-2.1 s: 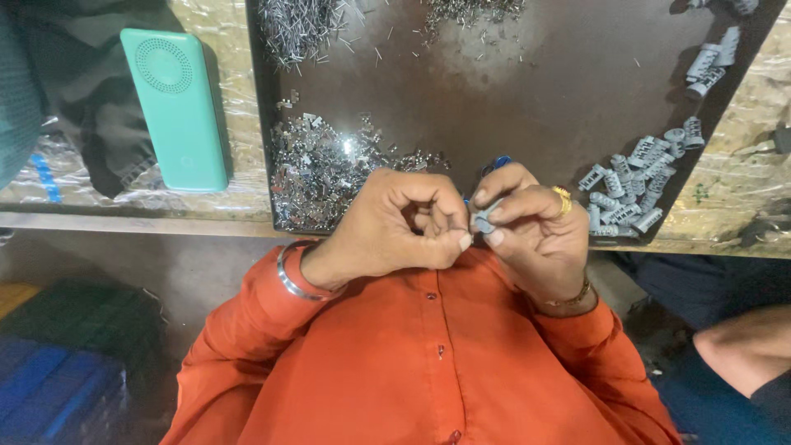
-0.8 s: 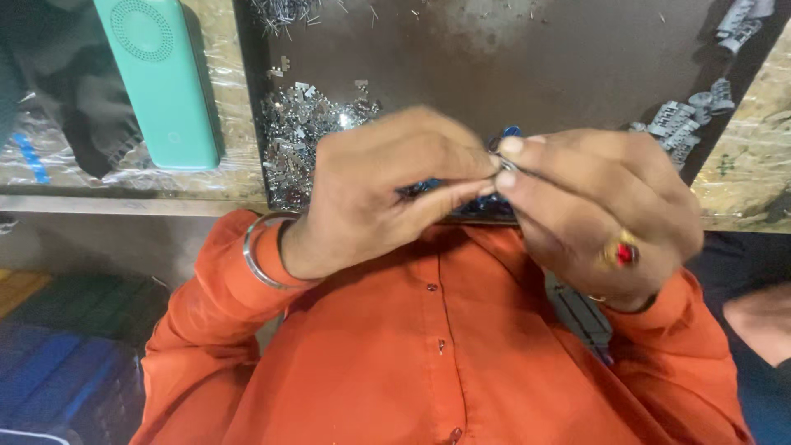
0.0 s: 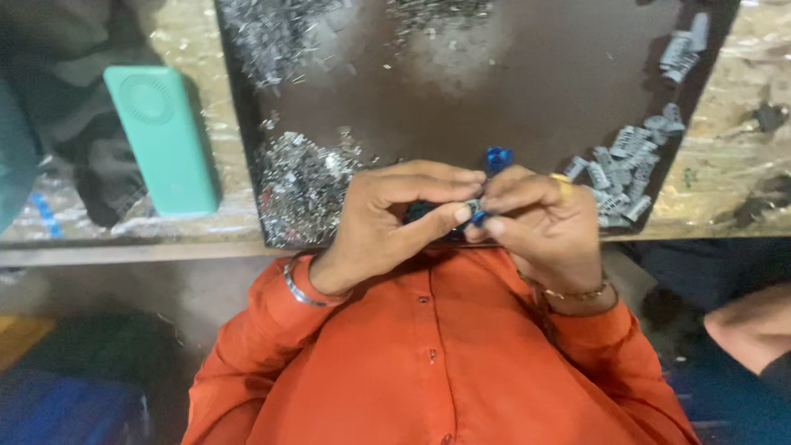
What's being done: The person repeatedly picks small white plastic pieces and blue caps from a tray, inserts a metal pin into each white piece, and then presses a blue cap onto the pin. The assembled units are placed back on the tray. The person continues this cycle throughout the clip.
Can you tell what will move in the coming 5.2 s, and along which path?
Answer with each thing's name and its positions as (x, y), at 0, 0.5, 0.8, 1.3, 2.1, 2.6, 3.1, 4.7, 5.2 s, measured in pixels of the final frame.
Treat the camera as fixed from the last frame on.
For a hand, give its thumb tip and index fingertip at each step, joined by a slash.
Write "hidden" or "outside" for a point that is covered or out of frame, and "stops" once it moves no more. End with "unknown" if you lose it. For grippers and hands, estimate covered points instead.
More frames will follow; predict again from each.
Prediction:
blue cap: (478, 216) (499, 260) (469, 232) (454, 209) hidden hidden hidden hidden hidden
left hand: (456, 210)/(467, 185) (488, 270)/(497, 242) (471, 240)/(473, 209) (438, 229)/(444, 211) (320, 171)/(324, 154) (376, 191)/(374, 172) (369, 190)/(359, 178) (399, 217)/(408, 208) (362, 202)/(362, 195)
right hand: (504, 222)/(504, 208) (743, 135)/(761, 136) outside (478, 241)/(474, 236) (434, 153)/(436, 128) (431, 142)/(421, 132) (419, 82)/(414, 72) (419, 198)/(406, 193) (363, 54)/(355, 30)

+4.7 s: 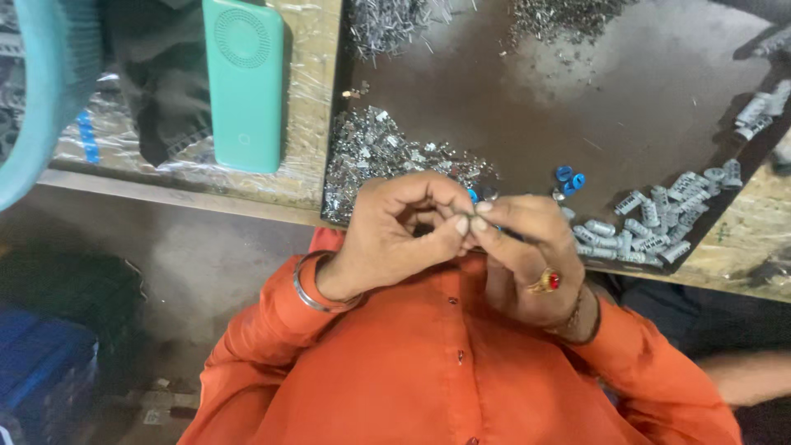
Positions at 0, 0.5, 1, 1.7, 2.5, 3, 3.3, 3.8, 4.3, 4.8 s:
grey slotted plastic cylinder: hidden hidden hidden hidden hidden (522, 230) (528, 232) (521, 242) (509, 212) (528, 219)
left hand: (463, 217)/(472, 209) (426, 193)/(427, 187) (442, 193)/(440, 194) (469, 211)/(464, 210) (492, 247)/(489, 241) (510, 239)/(499, 233) (509, 245)/(497, 239) (506, 248)/(492, 244) (502, 213)/(492, 208) (506, 218)/(486, 223)
right hand: (491, 202)/(484, 194) (459, 46)/(460, 21) (433, 114)/(432, 97) (504, 212)/(510, 205) (700, 105)/(707, 91) (536, 234)/(541, 221) (541, 248)/(550, 228) (530, 249)/(531, 232) (512, 226)/(521, 216) (531, 227)/(538, 202)

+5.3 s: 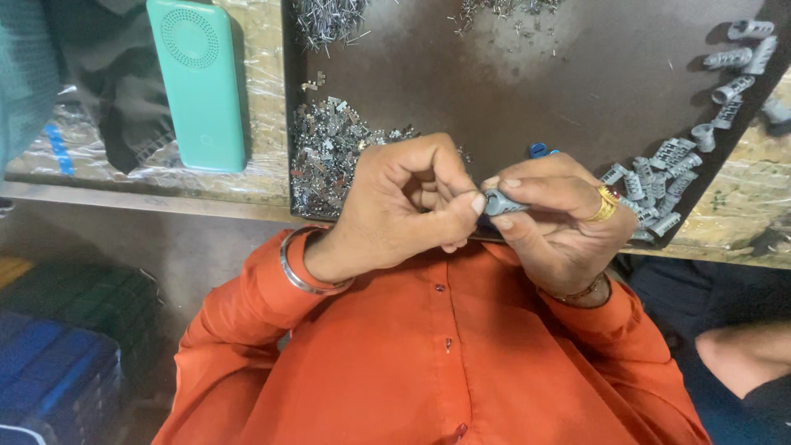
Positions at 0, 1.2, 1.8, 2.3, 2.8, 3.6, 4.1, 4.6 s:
grey slotted plastic cylinder: (501, 203) (452, 180) (476, 199) (486, 224) hidden hidden hidden hidden
blue cap: hidden hidden (495, 207) (497, 229) (491, 241) (499, 214) (504, 198) hidden
black key with grey cylinder: (779, 117) (779, 117) (779, 117) (779, 117) (779, 117) (524, 142) (543, 152) (667, 12)
left hand: (477, 199)/(459, 206) (442, 190)/(451, 167) (468, 201)/(481, 181) (486, 234)/(499, 209) (484, 245)/(502, 227) (501, 200)/(495, 178) (507, 211)/(507, 187) (455, 175)/(416, 104)
right hand: (507, 212)/(515, 187) (484, 187)/(481, 178) (511, 223)/(516, 198) (517, 235)/(538, 211) outside (515, 199)/(553, 180) (546, 200)/(574, 176) (573, 75)/(599, 66)

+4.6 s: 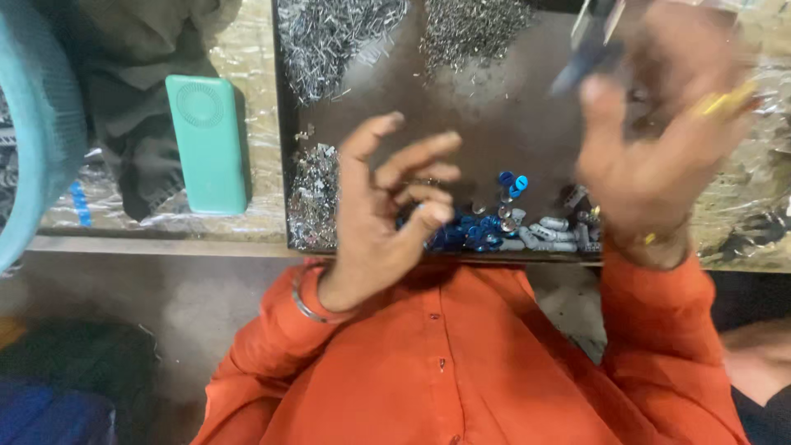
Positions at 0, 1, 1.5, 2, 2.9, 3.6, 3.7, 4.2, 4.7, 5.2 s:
left hand: (432, 205)/(393, 147) (402, 215)/(407, 199) (399, 223)/(396, 199) (401, 211)/(406, 209) (402, 242)/(404, 237) (386, 224)/(382, 227) (384, 224)/(382, 221) (413, 228)/(405, 228) (418, 236)/(412, 233) (415, 240)/(411, 237)
right hand: (518, 115)/(538, 108) (533, 108)/(540, 104) (553, 97)/(559, 94) (439, 222)/(438, 216) (391, 189)/(359, 166) (363, 111)/(354, 100) (375, 203)/(362, 191) (443, 225)/(446, 218) (452, 237)/(459, 228) (653, 127)/(669, 99)

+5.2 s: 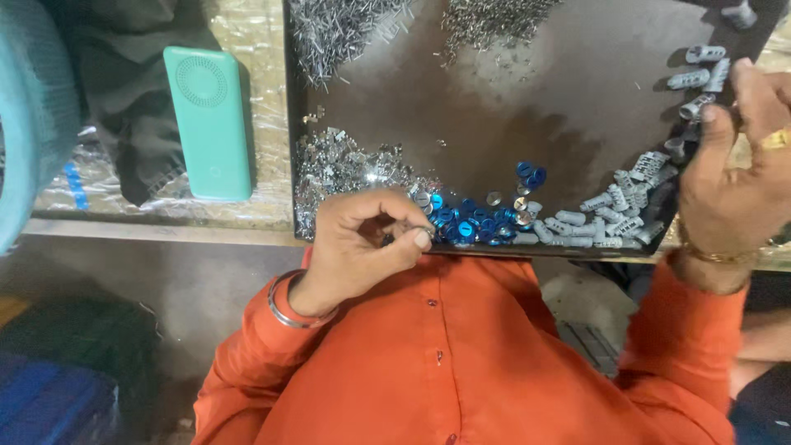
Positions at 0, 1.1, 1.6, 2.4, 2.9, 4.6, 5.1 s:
grey slotted plastic cylinder: (688, 79) (495, 242) (470, 210) (458, 212) (442, 207) hidden hidden
blue cap: hidden hidden hidden hidden hidden (460, 255) (516, 277)
left hand: (428, 230)/(424, 228) (473, 249)/(461, 243) (463, 210)/(451, 198) (453, 220)/(463, 207) (442, 211)/(449, 188) (462, 262)/(475, 243) (511, 282)/(533, 267)
right hand: (686, 117)/(707, 87) (514, 248)/(500, 232) (484, 231)/(492, 223) (553, 186)/(566, 175) (548, 173)/(544, 160) outside (784, 158)/outside

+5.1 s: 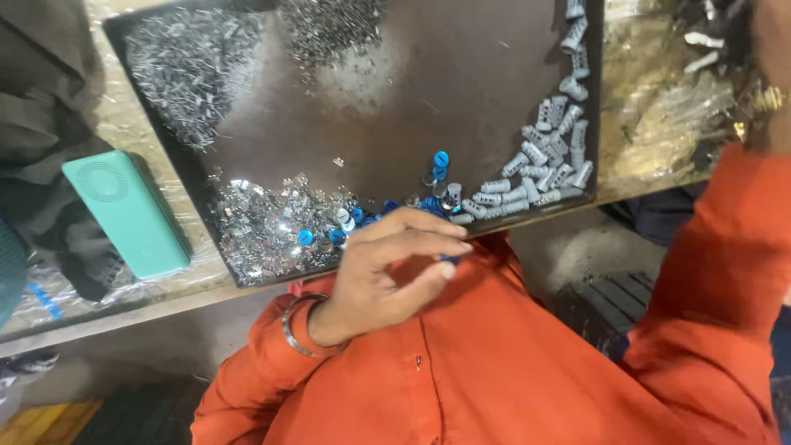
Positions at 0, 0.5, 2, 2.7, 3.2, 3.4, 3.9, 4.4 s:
left hand: (447, 266)/(460, 246) (435, 265)/(445, 249) (522, 290)/(510, 230) (436, 315)/(408, 304) (312, 239)/(303, 227) (312, 232)/(303, 215) (324, 232)/(304, 230) (340, 233)/(332, 220)

